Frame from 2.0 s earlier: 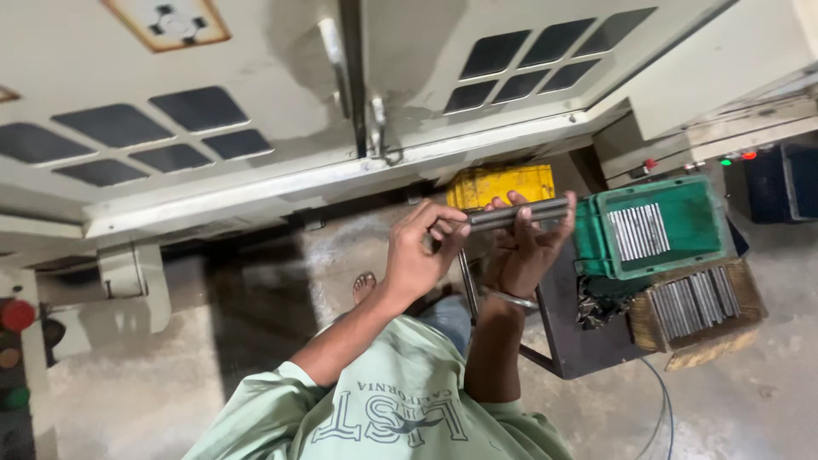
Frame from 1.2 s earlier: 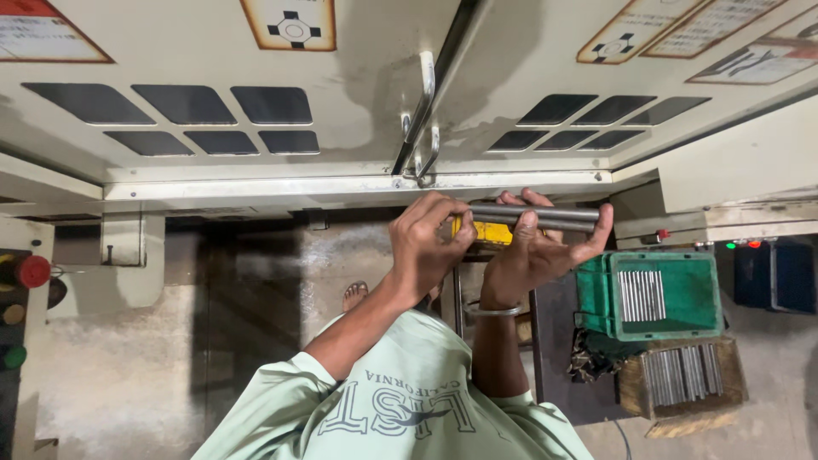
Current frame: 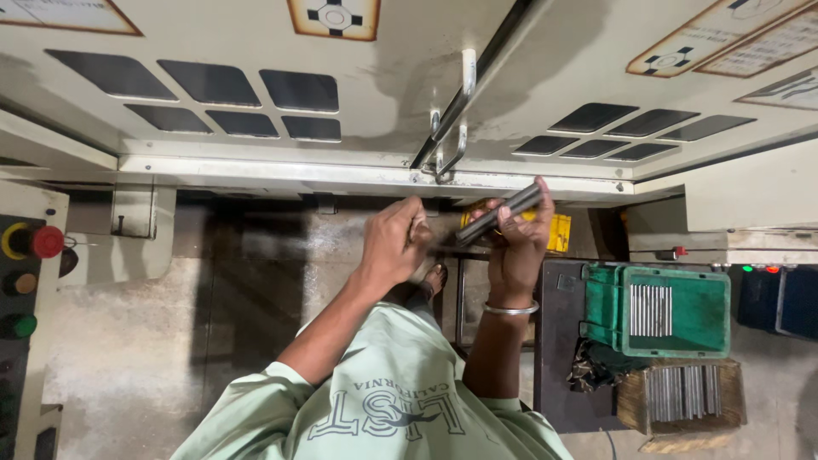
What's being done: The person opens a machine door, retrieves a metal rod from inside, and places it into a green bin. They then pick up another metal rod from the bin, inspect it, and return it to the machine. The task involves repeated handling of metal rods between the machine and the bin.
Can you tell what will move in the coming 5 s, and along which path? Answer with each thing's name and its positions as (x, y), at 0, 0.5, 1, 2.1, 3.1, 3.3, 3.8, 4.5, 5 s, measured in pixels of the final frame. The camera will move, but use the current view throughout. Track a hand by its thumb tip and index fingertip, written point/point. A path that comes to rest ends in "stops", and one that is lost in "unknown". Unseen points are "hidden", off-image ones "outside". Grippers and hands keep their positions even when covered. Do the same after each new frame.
steel rod: (498, 211) (464, 233) (458, 243) (468, 171) (455, 193) (452, 200) (459, 206) (467, 218) (461, 240)
steel rod: (502, 218) (469, 241) (465, 247) (477, 179) (465, 199) (464, 205) (470, 211) (485, 222) (476, 242)
left hand: (419, 226)/(417, 227) (411, 217)/(415, 212) (437, 262)/(444, 240) (423, 227)/(429, 200) (401, 254)/(446, 228) (401, 251)/(442, 233) (410, 257)/(448, 235) (442, 248)/(448, 206) (456, 246)/(476, 228)
right hand: (503, 208)/(540, 178) (471, 231)/(497, 202) (477, 233)/(472, 218) (469, 170)/(518, 121) (442, 203)/(462, 163) (437, 209)/(452, 181) (445, 217)/(454, 190) (461, 225)/(464, 205) (465, 244)/(455, 222)

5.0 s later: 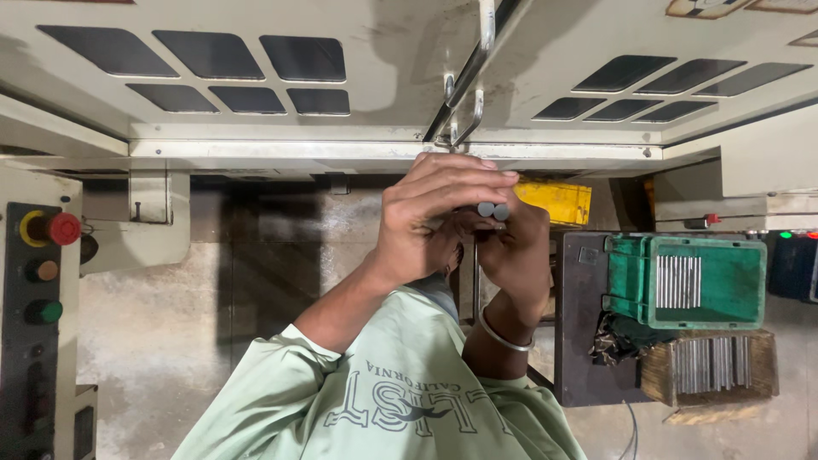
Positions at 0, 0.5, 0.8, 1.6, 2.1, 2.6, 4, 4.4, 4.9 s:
steel rod: (483, 211) (481, 217) (480, 218) (521, 169) (529, 161) (534, 177) (495, 214) (465, 220) (473, 247)
steel rod: (500, 213) (499, 220) (496, 220) (521, 179) (529, 172) (533, 187) (497, 224) (467, 228) (474, 254)
left hand: (479, 217)/(501, 197) (485, 222)/(498, 203) (487, 225)/(495, 204) (467, 205)/(465, 182) (479, 208)/(482, 180) (479, 218)/(483, 186) (460, 245)/(470, 219) (431, 241)/(442, 218) (442, 265)/(454, 231)
right hand: (487, 216)/(476, 192) (480, 217)/(476, 197) (483, 223)/(475, 188) (543, 165)/(543, 145) (554, 162)/(555, 143) (554, 180)/(557, 161) (505, 212)/(508, 193) (475, 215)/(479, 199) (478, 245)/(480, 234)

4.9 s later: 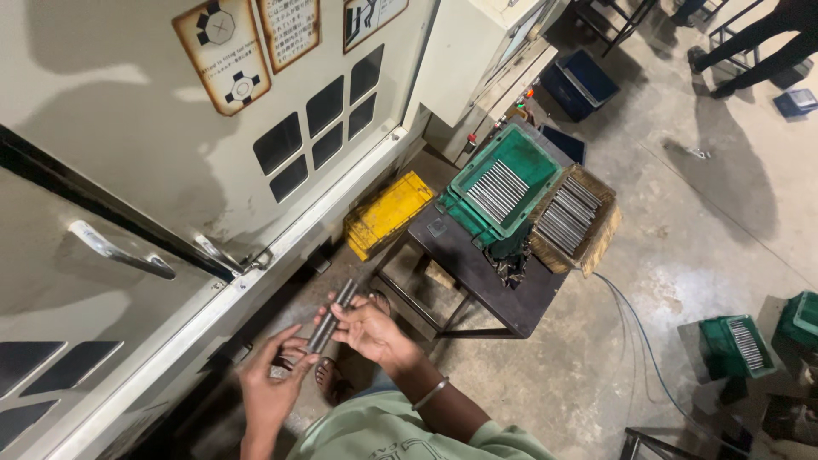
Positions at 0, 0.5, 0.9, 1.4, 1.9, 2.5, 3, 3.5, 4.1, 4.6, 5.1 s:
steel rod: (330, 316) (346, 326) (343, 326) (342, 327) (343, 324) (328, 337) (301, 326) (288, 309) (267, 354) (275, 333) (275, 307)
steel rod: (336, 319) (351, 328) (350, 328) (347, 329) (349, 326) (335, 337) (307, 322) (292, 302) (269, 344) (276, 325) (285, 302)
left hand: (315, 356)/(297, 325) (330, 358)/(310, 323) (328, 360)/(305, 324) (323, 361)/(302, 325) (299, 347)/(278, 320) (277, 338)/(280, 325) (271, 292)/(285, 282) (256, 283)/(254, 278) (243, 334)/(232, 348) (259, 313)/(250, 329) (254, 283)/(256, 278)
right hand: (338, 306)/(332, 297) (353, 314)/(350, 308) (351, 316)/(348, 308) (349, 317)/(344, 310) (351, 313)/(346, 306) (327, 332)/(319, 320) (296, 329)/(274, 311) (293, 305)/(265, 305) (270, 342)/(247, 357) (282, 320)/(258, 332) (281, 298)/(260, 295)

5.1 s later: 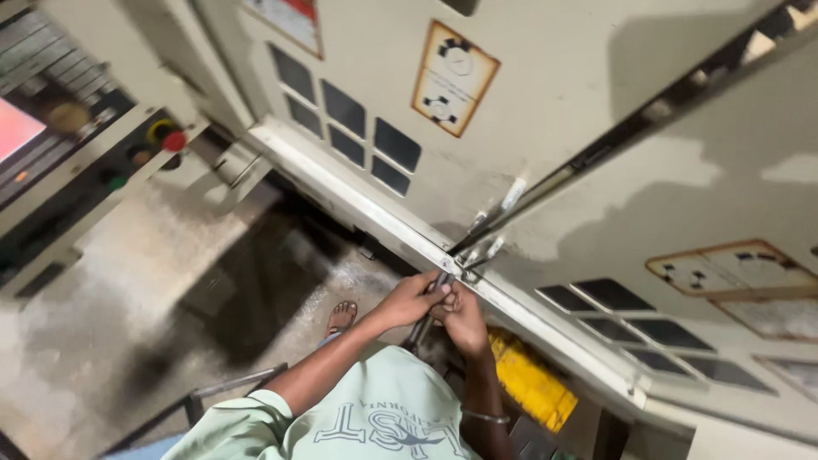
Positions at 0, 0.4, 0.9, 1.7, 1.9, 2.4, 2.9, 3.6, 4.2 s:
steel rod: (426, 308) (422, 276) (422, 283) (424, 286) (407, 295) (416, 298) (415, 299) (412, 302) (400, 300)
steel rod: (431, 316) (451, 306) (471, 311) (486, 297) (485, 299) (475, 300) (476, 302) (473, 306) (471, 313)
left hand: (448, 290)/(451, 289) (423, 247)/(436, 246) (411, 259)/(421, 255) (414, 258)/(424, 255) (429, 256)/(441, 252) (448, 301)/(463, 278) (445, 299)/(463, 277) (448, 304)/(461, 281) (414, 266)/(415, 256)
right hand: (433, 309)/(434, 290) (445, 303)/(460, 280) (483, 309)/(482, 299) (490, 294)/(524, 281) (489, 295)/(513, 281) (484, 298)/(502, 286) (485, 301)/(501, 288) (481, 305)/(496, 292) (482, 308)/(480, 295)

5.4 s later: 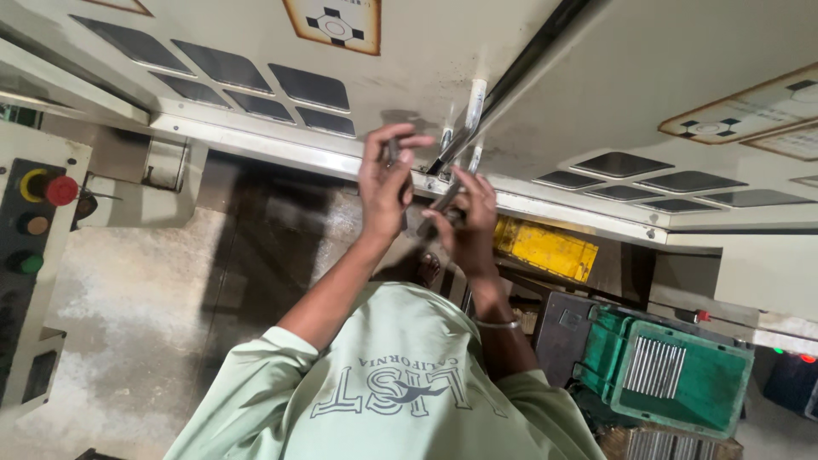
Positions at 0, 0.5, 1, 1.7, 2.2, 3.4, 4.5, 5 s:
steel rod: (396, 179) (429, 169) (430, 169) (430, 170) (430, 171) (425, 166) stops
left hand: (408, 151)/(410, 130) (440, 156)/(451, 146) (439, 157)/(451, 145) (439, 157)/(450, 144) stops
right hand: (430, 213)/(459, 172) (421, 183)/(428, 164) (417, 187)/(422, 170) (414, 194)/(419, 186) (415, 192)/(417, 183) (413, 173)/(429, 140) (417, 166)/(431, 136) (417, 166)/(427, 137)

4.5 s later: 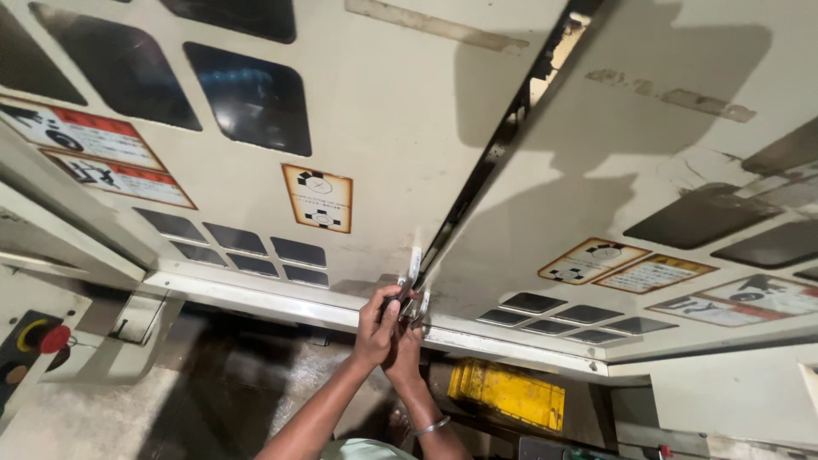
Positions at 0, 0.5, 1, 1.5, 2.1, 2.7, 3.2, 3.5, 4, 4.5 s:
right hand: (379, 316)/(390, 290) (380, 315)/(388, 291) (379, 311)/(387, 287) (378, 315)/(385, 290) (378, 321)/(388, 293) (379, 323)/(387, 297) (379, 323)/(383, 301) (378, 323)/(382, 304) stops

